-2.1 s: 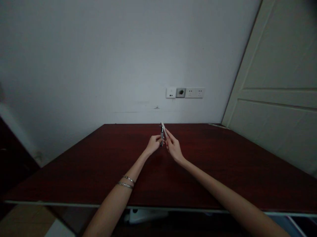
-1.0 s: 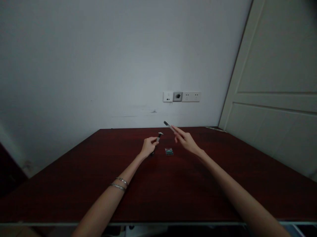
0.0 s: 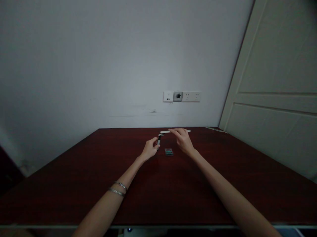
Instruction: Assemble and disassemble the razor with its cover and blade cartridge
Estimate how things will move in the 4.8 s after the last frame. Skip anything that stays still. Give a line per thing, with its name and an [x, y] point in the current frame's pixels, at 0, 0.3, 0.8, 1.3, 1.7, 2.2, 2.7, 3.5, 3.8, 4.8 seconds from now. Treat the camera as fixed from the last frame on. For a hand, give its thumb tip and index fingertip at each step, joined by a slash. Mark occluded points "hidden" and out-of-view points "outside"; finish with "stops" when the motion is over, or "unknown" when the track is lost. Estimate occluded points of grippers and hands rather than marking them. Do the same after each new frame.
white toothbrush: [175, 132] [177, 132] [178, 131] [173, 133] [173, 134] [173, 133] [177, 134] [169, 139] [171, 142] [167, 145]
right hand: [177, 135]/[168, 130] [179, 135]/[170, 130] [180, 135]/[172, 129] [177, 136]/[168, 131] [177, 137]/[168, 131] [177, 137]/[169, 131] [179, 138]/[171, 132] [170, 143]/[165, 135] [173, 145]/[168, 137] [167, 143]/[164, 145]

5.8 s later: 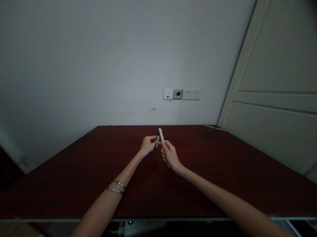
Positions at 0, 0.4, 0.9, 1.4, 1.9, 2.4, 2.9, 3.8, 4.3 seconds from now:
white toothbrush: [163, 144] [170, 138] [165, 139] [172, 136] [176, 139] [178, 134] [177, 133] [178, 136] [173, 157]
left hand: [159, 142]/[159, 142] [161, 141]/[161, 139] [163, 142]/[164, 140] [157, 139]/[160, 137] [155, 138]/[158, 135] [156, 139]/[157, 135] [161, 143]/[161, 142] [160, 141]/[159, 140] [159, 138]/[159, 136]
right hand: [162, 142]/[160, 145] [171, 139]/[169, 131] [165, 141]/[163, 133] [172, 137]/[168, 130] [175, 140]/[169, 135] [177, 136]/[171, 130] [175, 135]/[169, 129] [177, 137]/[173, 134] [174, 159]/[167, 158]

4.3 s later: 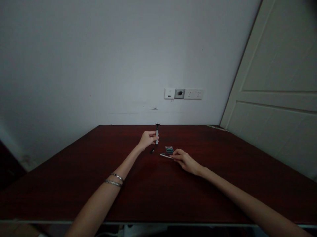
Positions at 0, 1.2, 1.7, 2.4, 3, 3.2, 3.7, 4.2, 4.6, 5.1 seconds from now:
black and silver razor handle: [157, 134] [158, 138] [159, 139] [159, 141] [159, 140] [160, 140] [160, 139] [158, 138] [155, 135] [158, 137]
razor blade cartridge: [170, 151] [170, 151] [170, 151] [169, 150] [167, 144] [166, 145] [165, 144] [163, 142] [166, 131] [165, 131]
left hand: [160, 138]/[159, 136] [160, 143]/[160, 140] [161, 143]/[161, 141] [162, 144]/[161, 143] [162, 144]/[162, 142] [163, 144]/[163, 142] [163, 144]/[163, 141] [162, 141]/[161, 139] [158, 140]/[158, 137] [160, 142]/[159, 141]
right hand: [175, 160]/[168, 159] [171, 145]/[169, 146] [170, 148]/[169, 149] [170, 148]/[170, 149] [168, 142]/[168, 144] [167, 143]/[166, 145] [166, 143]/[165, 143] [168, 144]/[164, 142] [169, 130]/[167, 131] [168, 130]/[166, 131]

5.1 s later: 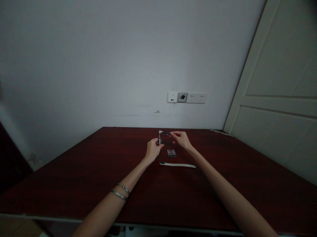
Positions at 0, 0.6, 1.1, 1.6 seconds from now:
black and silver razor handle: [160, 140] [164, 143] stops
left hand: [163, 145]/[162, 144] [168, 150]/[165, 149] stops

